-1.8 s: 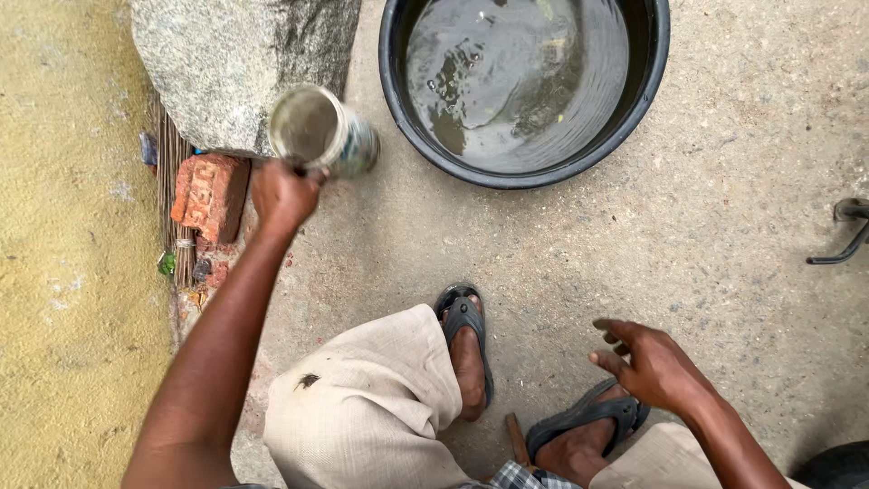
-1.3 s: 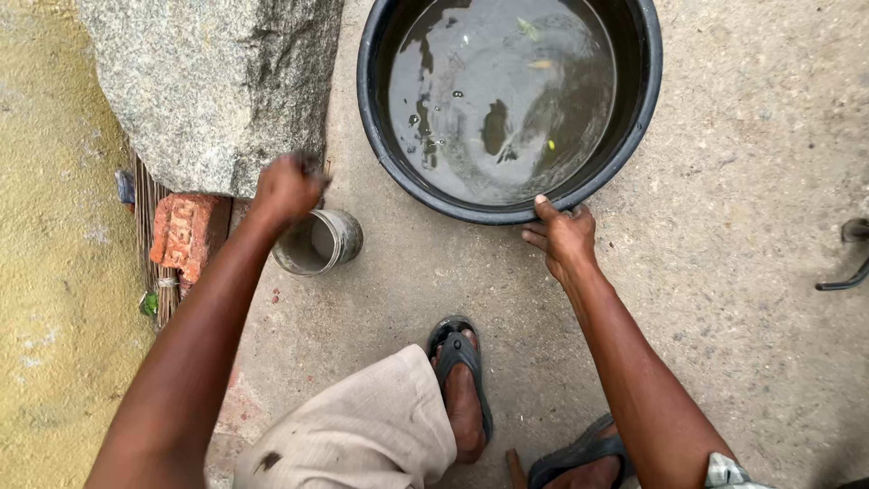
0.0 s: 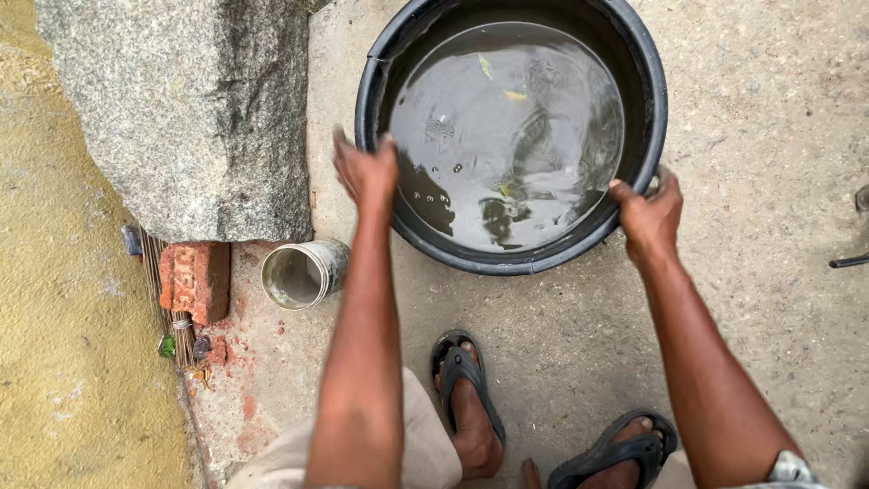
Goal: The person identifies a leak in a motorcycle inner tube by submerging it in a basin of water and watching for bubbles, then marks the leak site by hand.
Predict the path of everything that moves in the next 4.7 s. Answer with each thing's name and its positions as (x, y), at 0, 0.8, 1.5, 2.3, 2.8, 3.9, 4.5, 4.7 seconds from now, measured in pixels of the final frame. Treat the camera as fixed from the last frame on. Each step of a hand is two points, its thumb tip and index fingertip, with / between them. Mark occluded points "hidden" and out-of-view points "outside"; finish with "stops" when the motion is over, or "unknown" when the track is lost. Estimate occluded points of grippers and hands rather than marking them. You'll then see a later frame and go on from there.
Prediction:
round black plastic basin: (511, 130) (516, 174) outside outside outside (826, 483) (823, 477) outside
left hand: (391, 138)/(329, 126) (357, 106)/(349, 114) (514, 221)/(495, 215) outside/(841, 405) (846, 371)/(818, 351) (835, 360)/(811, 337) (855, 368)/(836, 330) outside
right hand: (617, 188)/(656, 168) (627, 221)/(646, 190) outside outside outside outside outside outside

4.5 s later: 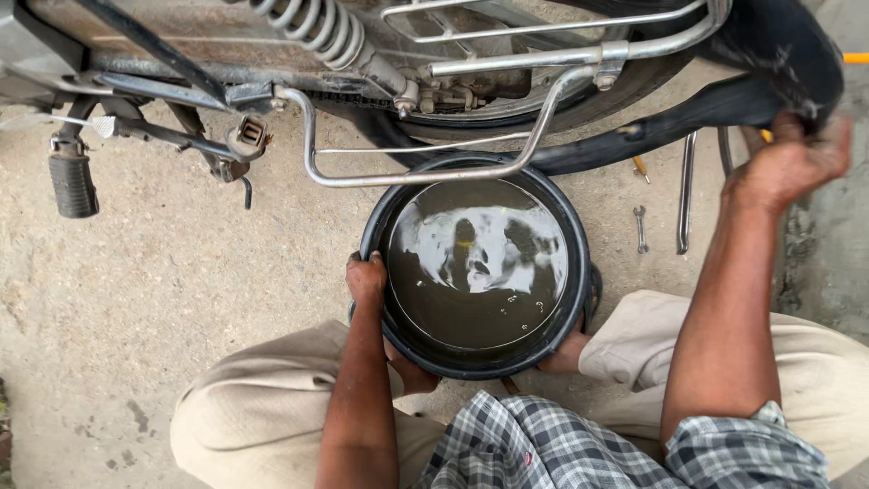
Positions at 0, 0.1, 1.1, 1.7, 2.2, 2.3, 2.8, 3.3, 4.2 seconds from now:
black rubber inner tube: (638, 136) (644, 131) (593, 160) (556, 286) (534, 321) (534, 307) (500, 294) (530, 287) (527, 320)
left hand: (375, 253)/(359, 254) (381, 254)/(347, 247) (463, 142)/(466, 134) (367, 260)/(368, 240) (377, 328)/(382, 315) (388, 325)/(393, 318) (358, 367)/(373, 358) (383, 322)/(388, 317) (371, 215)/(376, 203)
right hand: (780, 113)/(804, 96) (841, 95)/(867, 68) outside (744, 171)/(744, 156) (660, 207)/(655, 204) (660, 202)/(663, 202) (555, 210)/(555, 179) (705, 78)/(717, 62) (703, 232)/(701, 213)

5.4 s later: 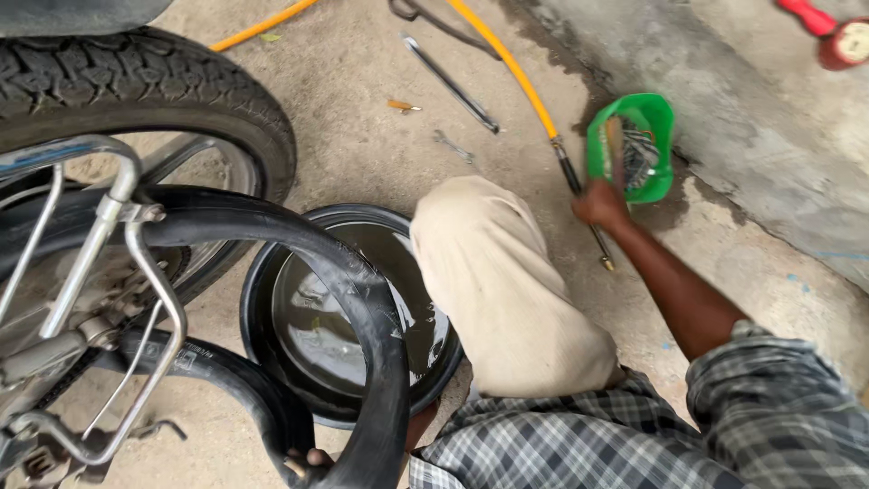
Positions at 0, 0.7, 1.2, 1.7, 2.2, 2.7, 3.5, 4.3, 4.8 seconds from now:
black rubber inner tube: (380, 346) (387, 352) (368, 405) (328, 466) (331, 457) (337, 437) (340, 432) (375, 436) (390, 422)
orange air hose with metal inflator wand: (554, 136) (587, 132) (544, 135) outside (266, 151) (262, 206) (273, 191) (278, 177) (288, 178)
left hand: (322, 430)/(325, 409) (320, 432)/(321, 412) (327, 448)/(324, 420) (299, 458)/(295, 436) (309, 445)/(307, 433) (320, 431)/(327, 421) (319, 433)/(313, 415) (330, 435)/(323, 415) (342, 426)/(336, 410)
right hand: (581, 197)/(585, 191) (617, 229)/(621, 236) (585, 220)/(574, 221) (490, 7)/(485, 10) (252, 198)/(262, 204) (243, 261)/(251, 260) (247, 275)/(250, 266) (251, 284)/(251, 272) (259, 295)/(258, 283)

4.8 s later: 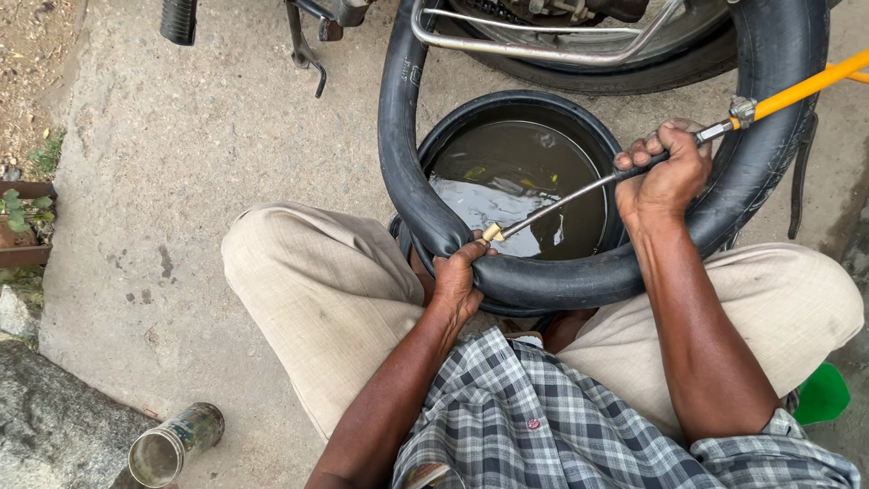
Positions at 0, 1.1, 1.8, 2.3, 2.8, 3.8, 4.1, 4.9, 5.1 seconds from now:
black rubber inner tube: (530, 283) (560, 244) (557, 141) (555, 126) (556, 108) (575, 76) (567, 88) (531, 162) (529, 166)
orange air hose with metal inflator wand: (737, 122) (784, 130) stops
left hand: (482, 244)/(478, 233) (434, 118)/(435, 114) outside outside outside outside outside (440, 85)/(392, 60) (441, 80)/(398, 72)
right hand: (664, 132)/(676, 128) (782, 268)/(781, 263) (709, 76)/(774, 18) (687, 74)/(731, 30) (697, 63)/(744, 21) (699, 23)/outside outside (682, 47)/outside (684, 24)/outside

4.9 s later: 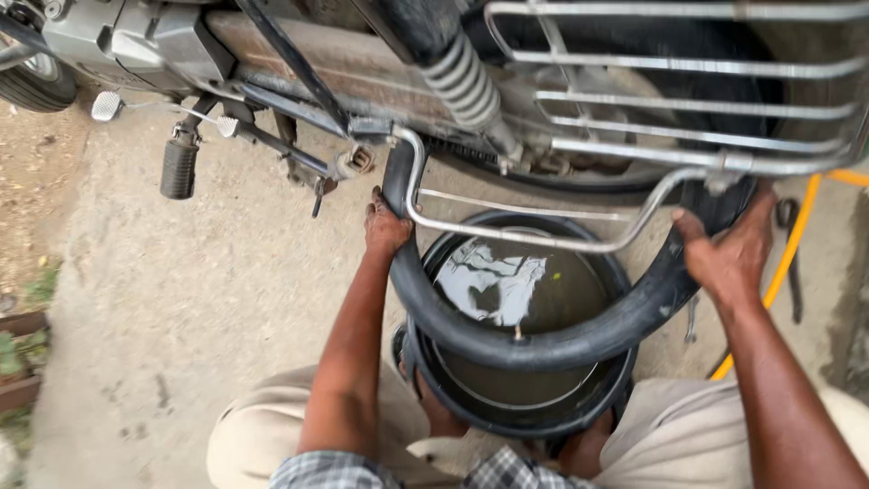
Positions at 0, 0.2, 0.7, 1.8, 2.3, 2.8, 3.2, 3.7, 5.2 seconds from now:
black rubber inner tube: (519, 350) (517, 362) (556, 393) (512, 338) (502, 333) (499, 331) (499, 330) (501, 334) (502, 344)
left hand: (420, 210)/(367, 185) (420, 203)/(375, 191) (421, 243)/(378, 223) (456, 313)/(421, 313) (456, 309)/(427, 315) (456, 306)/(436, 317) (458, 306)/(437, 319) (461, 304)/(436, 320) (451, 313)/(426, 324)
right hand: (677, 217)/(762, 178) (677, 209)/(747, 172) (707, 192)/(770, 154) (564, 340)/(552, 319) (555, 334)/(557, 316) (552, 332)/(562, 327) (549, 326)/(560, 318) (554, 333)/(566, 330) (551, 339)/(552, 325)

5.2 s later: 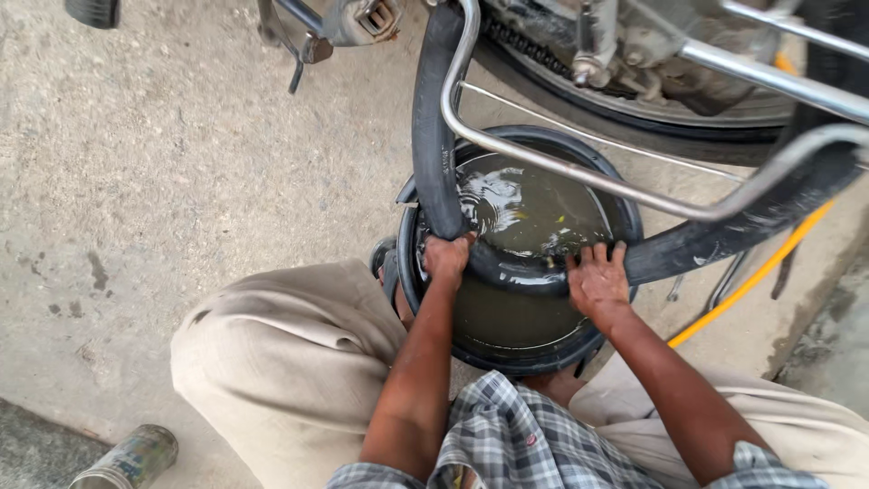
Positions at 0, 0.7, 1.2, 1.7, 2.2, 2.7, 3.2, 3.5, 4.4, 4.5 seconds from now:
black rubber inner tube: (532, 276) (561, 285) (582, 265) (595, 316) (555, 290) (538, 276) (533, 273) (528, 270) stops
left hand: (473, 235)/(440, 241) (464, 141)/(413, 116) (481, 21)/(462, 27) (415, 109)/(377, 113) (479, 171)/(418, 165) (499, 227)/(456, 231) (498, 222)/(462, 232) stops
right hand: (576, 275)/(576, 260) (718, 212)/(795, 172) (767, 182)/(812, 153) (841, 165)/outside (585, 321)/(580, 284) (578, 300)/(558, 274) (565, 288)/(559, 272) (563, 285)/(562, 270) (565, 282)/(562, 259) (564, 281)/(560, 257)

